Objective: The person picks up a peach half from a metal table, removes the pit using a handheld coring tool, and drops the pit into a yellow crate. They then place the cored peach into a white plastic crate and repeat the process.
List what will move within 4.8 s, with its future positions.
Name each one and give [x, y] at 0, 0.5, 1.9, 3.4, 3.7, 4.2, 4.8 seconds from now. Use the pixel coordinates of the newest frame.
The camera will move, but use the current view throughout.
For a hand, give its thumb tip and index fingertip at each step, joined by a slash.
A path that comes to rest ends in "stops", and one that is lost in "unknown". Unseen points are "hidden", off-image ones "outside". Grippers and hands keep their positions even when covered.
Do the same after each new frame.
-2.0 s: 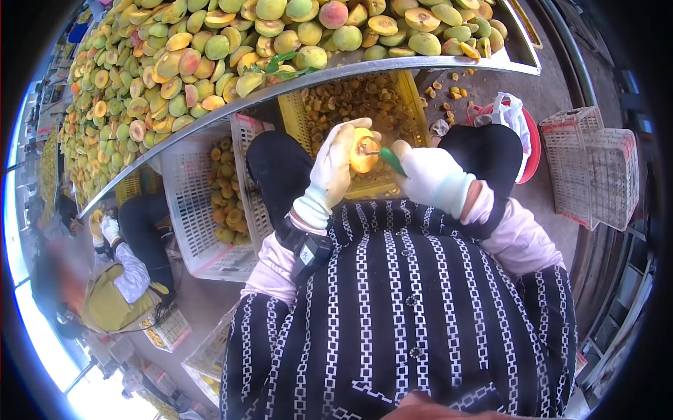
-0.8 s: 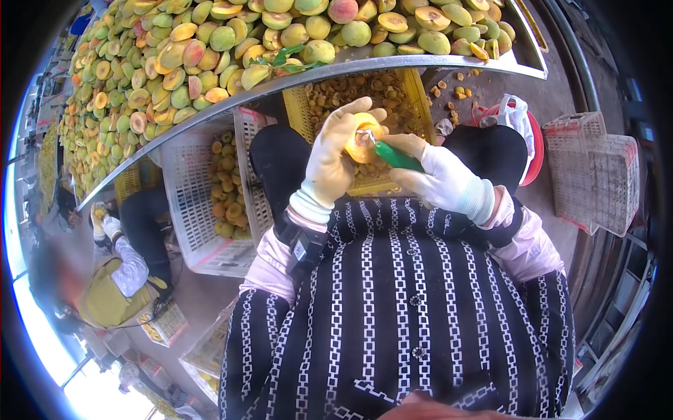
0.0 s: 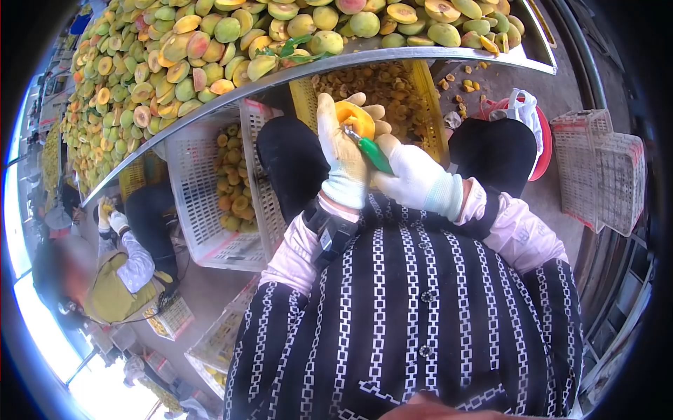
green-handled coring tool: [370, 151] [383, 163] [428, 150] [417, 123] [416, 127] [416, 166] [440, 185]
orange-yellow peach half: [354, 122] [345, 126] [376, 170] hidden hidden hidden hidden
red-skinned peach half: [350, 4] [350, 4] [350, 4] outside [305, 29] [360, 145] [394, 173]
left hand: [318, 99]/[360, 99] [314, 108]/[346, 105] [346, 157]/[374, 138] [357, 13]/outside [275, 37]/[294, 13] [320, 119]/[355, 97] [352, 140]/[381, 112]
right hand: [378, 177]/[381, 158] [390, 177]/[394, 164] [422, 164]/[424, 136] [425, 136]/[424, 128] [422, 140]/[418, 117] [423, 180]/[415, 154] [425, 197]/[442, 152]

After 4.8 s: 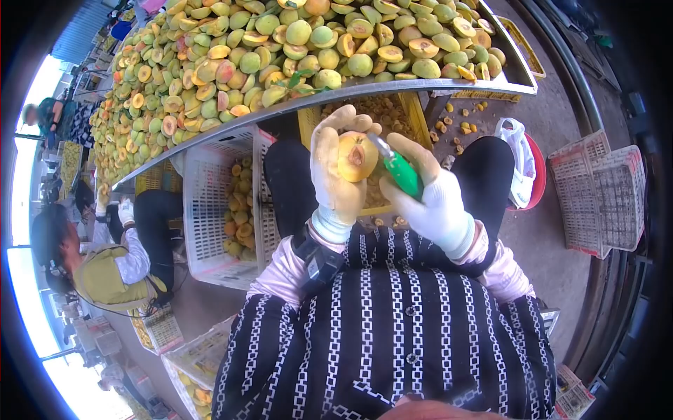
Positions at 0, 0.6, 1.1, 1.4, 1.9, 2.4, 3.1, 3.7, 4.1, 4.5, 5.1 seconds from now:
green-handled coring tool: [397, 168] [417, 127] [395, 152] [387, 164] [386, 172] [385, 175] [376, 174] [400, 161] [423, 137] [391, 171] [403, 171]
red-skinned peach half: [355, 156] [344, 138] [376, 136] [372, 150] [364, 154] [364, 160] [362, 152] [377, 154] [384, 154] [359, 162] [370, 187]
left hand: [324, 132]/[348, 114] [308, 117]/[333, 99] [333, 118]/[362, 108] [332, 127]/[362, 122] [340, 114]/[375, 122] [347, 130]/[375, 136] [342, 127]/[376, 134] [348, 131]/[373, 134] [355, 136]/[387, 137] [326, 145]/[362, 139] [356, 171]/[387, 177]
right hand: [386, 182]/[394, 137] [414, 142]/[422, 123] [398, 168]/[407, 151] [397, 185]/[401, 173] [384, 193]/[394, 176] [390, 191]/[395, 172] [373, 201]/[377, 193] [398, 172]/[406, 175] [409, 150]/[416, 135] [387, 182]/[382, 174] [401, 182]/[399, 151]

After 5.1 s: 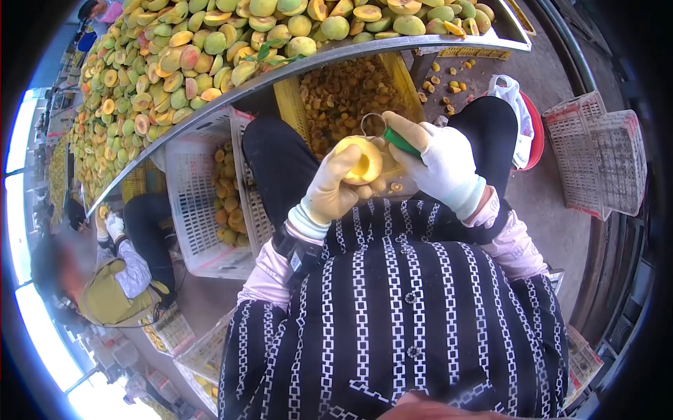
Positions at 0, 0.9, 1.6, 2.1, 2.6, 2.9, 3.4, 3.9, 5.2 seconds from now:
green-handled coring tool: [395, 138] [384, 125] [387, 120] [396, 110] [367, 134] [361, 143] [360, 156] [349, 155] [412, 114]
yellow peach half: hidden hidden [311, 1] [272, 62] [323, 116] [320, 126] [324, 137] [324, 132] [332, 107]
left hand: [342, 142]/[377, 145] [214, 130]/[197, 121] outside [238, 74]/[263, 41] [279, 113]/[308, 65] [271, 121]/[313, 76] [281, 109]/[325, 87] [285, 104]/[325, 101] [311, 97]/[324, 89]
right hand: [394, 150]/[389, 116] [386, 133]/[386, 121] [392, 128]/[393, 122] [393, 125]/[392, 101] [369, 155]/[366, 101] [361, 163]/[365, 127] [361, 193]/[364, 169] [351, 178]/[359, 156] [410, 125]/[420, 118]

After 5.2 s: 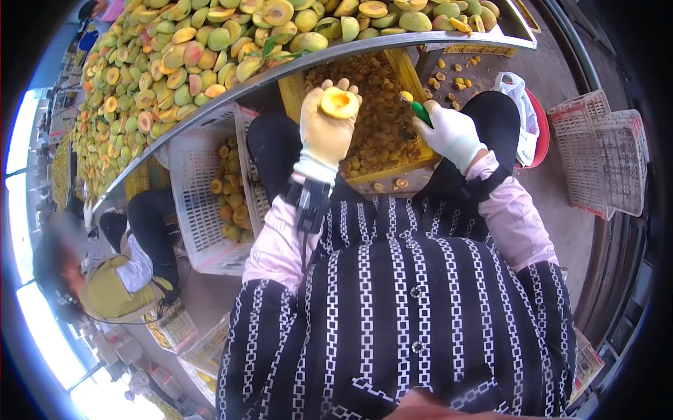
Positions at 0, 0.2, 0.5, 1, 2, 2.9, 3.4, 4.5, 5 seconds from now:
green-handled coring tool: [419, 110] [410, 103] [384, 115] [415, 105] [405, 127] [393, 128] [389, 123] [359, 134] [358, 135]
yellow peach half: [339, 103] [347, 109] [354, 111] [323, 110] [349, 132] hidden hidden hidden hidden
yellow peach half: [277, 12] [277, 12] [277, 12] [277, 12] [277, 12] [277, 12] [279, 10] [320, 111] [316, 129]
left hand: [317, 93]/[330, 85] [325, 100]/[345, 86] [333, 102]/[343, 85] [297, 101]/[312, 79] [346, 136]/[345, 108] [212, 173]/[191, 174] [284, 15]/outside [267, 110]/[302, 70] [263, 135]/[298, 90]
right hand: [417, 122]/[426, 114] [402, 114]/[409, 101] [376, 120]/[378, 123] [405, 116]/[399, 114] [398, 142]/[399, 111] [393, 139]/[391, 122] [392, 134]/[390, 121] [377, 151]/[348, 108] [383, 166]/[338, 121]

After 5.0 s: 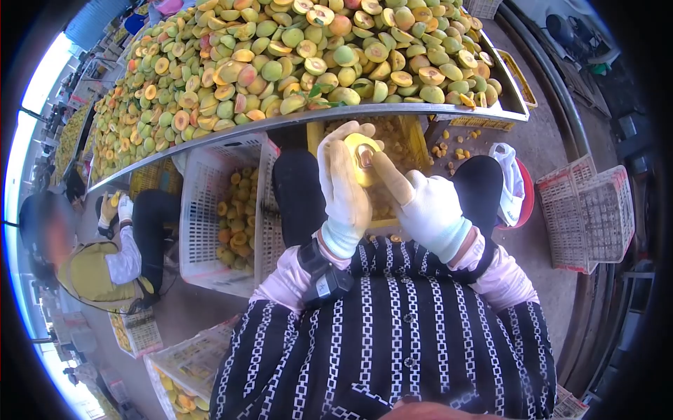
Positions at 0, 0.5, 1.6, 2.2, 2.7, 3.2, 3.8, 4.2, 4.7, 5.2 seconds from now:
green-handled coring tool: [385, 171] hidden [373, 194] [422, 175] [410, 162] [396, 178] [407, 190] [414, 185] [402, 183] [408, 185]
yellow peach half: [361, 157] [356, 167] [357, 173] [360, 163] [385, 175] [374, 177] [382, 186] [365, 181] [375, 193] [366, 193]
left hand: [328, 149]/[354, 127] [345, 132]/[368, 150] [338, 150]/[358, 148] [337, 146]/[360, 144] [362, 158]/[390, 159] [351, 161]/[385, 160] [398, 207]/[381, 160] [343, 162]/[373, 159] [371, 176]/[385, 183] [374, 201]/[374, 173]

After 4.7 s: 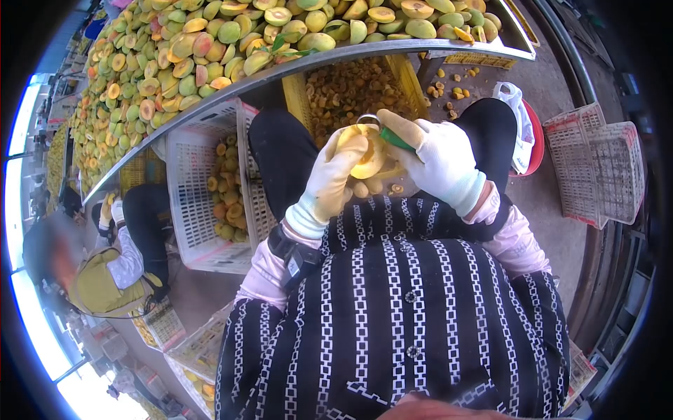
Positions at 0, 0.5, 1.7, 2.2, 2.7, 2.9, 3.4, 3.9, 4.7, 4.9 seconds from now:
green-handled coring tool: [393, 136] [400, 141] [420, 98] [409, 95] [438, 110] [414, 108] [398, 107] [402, 104] [386, 129] [388, 138]
yellow peach half: [361, 151] [349, 155] [353, 161] [339, 147] [216, 173] hidden hidden hidden hidden hidden
yellow-green peach half: [278, 16] [278, 16] [278, 16] [278, 16] [278, 16] [278, 16] outside [247, 14] [342, 120] [341, 122]
left hand: [353, 133]/[372, 138] [359, 164]/[357, 128] [357, 157]/[361, 150] [341, 140]/[354, 132] [219, 172]/[207, 164] [201, 159]/[186, 152] [287, 18]/[295, 6] [238, 5]/[254, 0] [297, 89]/[349, 78] [298, 94]/[348, 86]
right hand: [394, 147]/[385, 115] [397, 151]/[388, 115] [417, 105]/[418, 82] [400, 103]/[411, 101] [430, 118]/[431, 112] [409, 115]/[413, 104] [399, 114]/[402, 107] [406, 117]/[401, 93] [396, 159]/[367, 117] [397, 170]/[359, 126]

